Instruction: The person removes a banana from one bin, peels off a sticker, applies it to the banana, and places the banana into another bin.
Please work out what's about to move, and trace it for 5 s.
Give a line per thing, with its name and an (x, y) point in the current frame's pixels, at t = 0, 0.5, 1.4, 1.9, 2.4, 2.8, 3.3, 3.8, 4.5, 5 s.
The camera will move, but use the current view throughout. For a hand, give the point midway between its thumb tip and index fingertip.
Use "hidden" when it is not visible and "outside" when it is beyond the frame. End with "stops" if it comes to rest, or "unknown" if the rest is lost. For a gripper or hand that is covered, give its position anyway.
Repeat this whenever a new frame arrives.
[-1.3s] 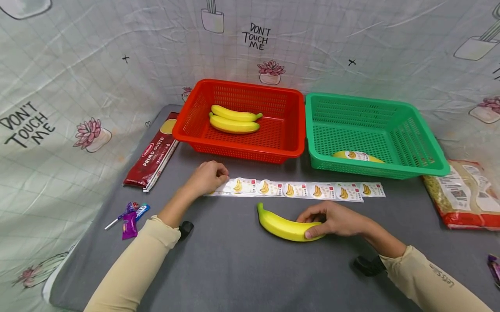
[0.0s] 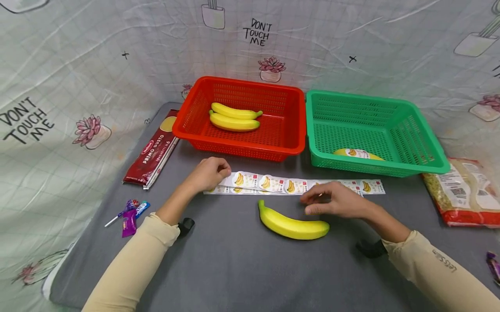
white banana-print sticker: (245, 179) (247, 180) (247, 181) (247, 181) (248, 179) (250, 179) (256, 179) (261, 182) (275, 182) (291, 197)
left hand: (227, 174) (229, 173) (230, 176) (228, 177) (226, 176) (226, 176) (237, 168) (252, 179) (264, 179) (280, 195)
right hand: (301, 208) (263, 174) (245, 179) (246, 179) (249, 177) (251, 177) (257, 176) (260, 178) (284, 191) (304, 208)

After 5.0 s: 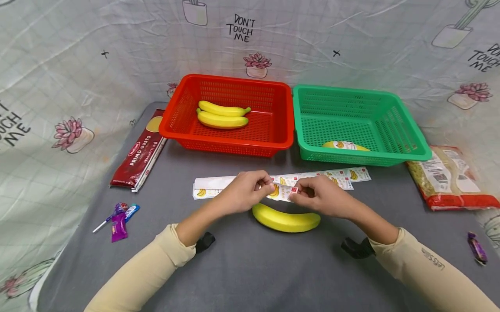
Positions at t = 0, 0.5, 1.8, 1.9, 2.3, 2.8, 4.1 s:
white banana-print sticker: (282, 192) (290, 215) (287, 218) stops
left hand: (271, 191) (279, 213) (281, 219) (281, 219) (280, 219) stops
right hand: (295, 202) (302, 223) (299, 227) (299, 226) (295, 222) (292, 224) (431, 138)

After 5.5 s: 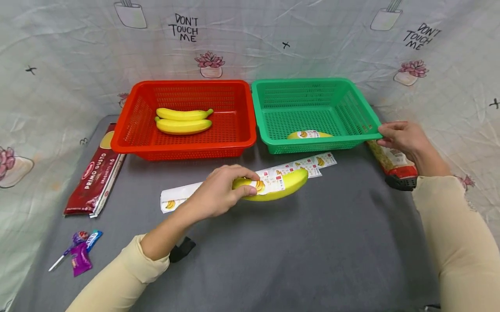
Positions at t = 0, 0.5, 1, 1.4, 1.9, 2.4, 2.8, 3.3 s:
yellow banana: (270, 187) (300, 126) (316, 117) (314, 121) (313, 122) stops
white banana-print sticker: (270, 185) (301, 121) (321, 113) (320, 117) (320, 119) (320, 121) (316, 124) (316, 124)
left hand: (257, 187) (288, 123) (309, 112) (311, 115) (311, 114) (309, 118) (305, 123) (310, 109)

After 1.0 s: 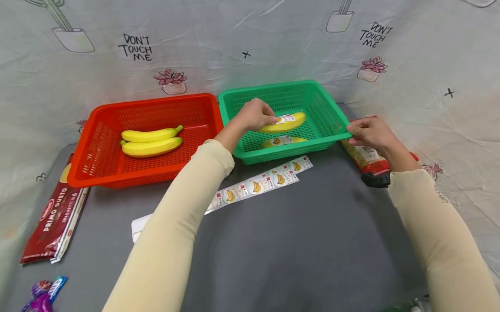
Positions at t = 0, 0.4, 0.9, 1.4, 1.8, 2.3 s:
white banana-print sticker: (285, 119) (287, 123) (288, 124) (289, 126) (286, 128) (285, 129)
left hand: (274, 118) (279, 120) (279, 119) (278, 123) (276, 129) (278, 115)

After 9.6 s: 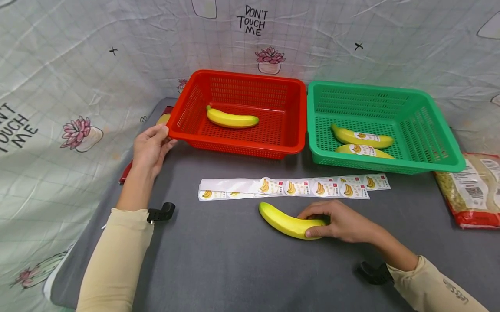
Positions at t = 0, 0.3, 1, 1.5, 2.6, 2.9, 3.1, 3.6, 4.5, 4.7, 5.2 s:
long white sticker backing strip: (284, 186) (284, 186) (285, 187) (285, 187) (287, 186) (290, 186) (289, 187) (290, 192) (291, 194) stops
left hand: (165, 124) (161, 133) (252, 177) (254, 182) (257, 178) stops
right hand: (300, 229) (300, 229) (300, 229) (300, 228) (303, 217) (300, 182) (289, 178) (282, 183) stops

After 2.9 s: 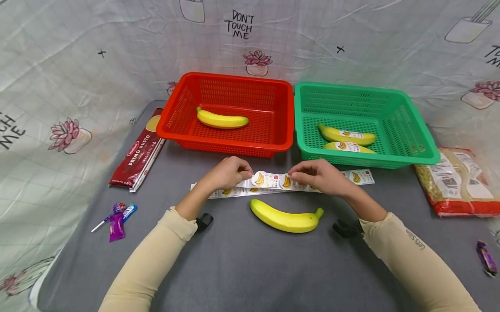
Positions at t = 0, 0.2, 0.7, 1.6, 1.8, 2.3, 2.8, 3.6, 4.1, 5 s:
white banana-print sticker: (266, 179) (267, 180) (266, 181) (267, 182) (267, 182) (266, 183) (268, 188) (272, 184) (273, 186) (284, 189)
left hand: (250, 176) (251, 176) (252, 176) (253, 178) (253, 178) (250, 178) (246, 175) (260, 168) (265, 184) (274, 189)
right hand: (289, 178) (279, 175) (272, 180) (272, 182) (272, 182) (272, 181) (275, 187) (279, 185) (280, 186) (293, 199)

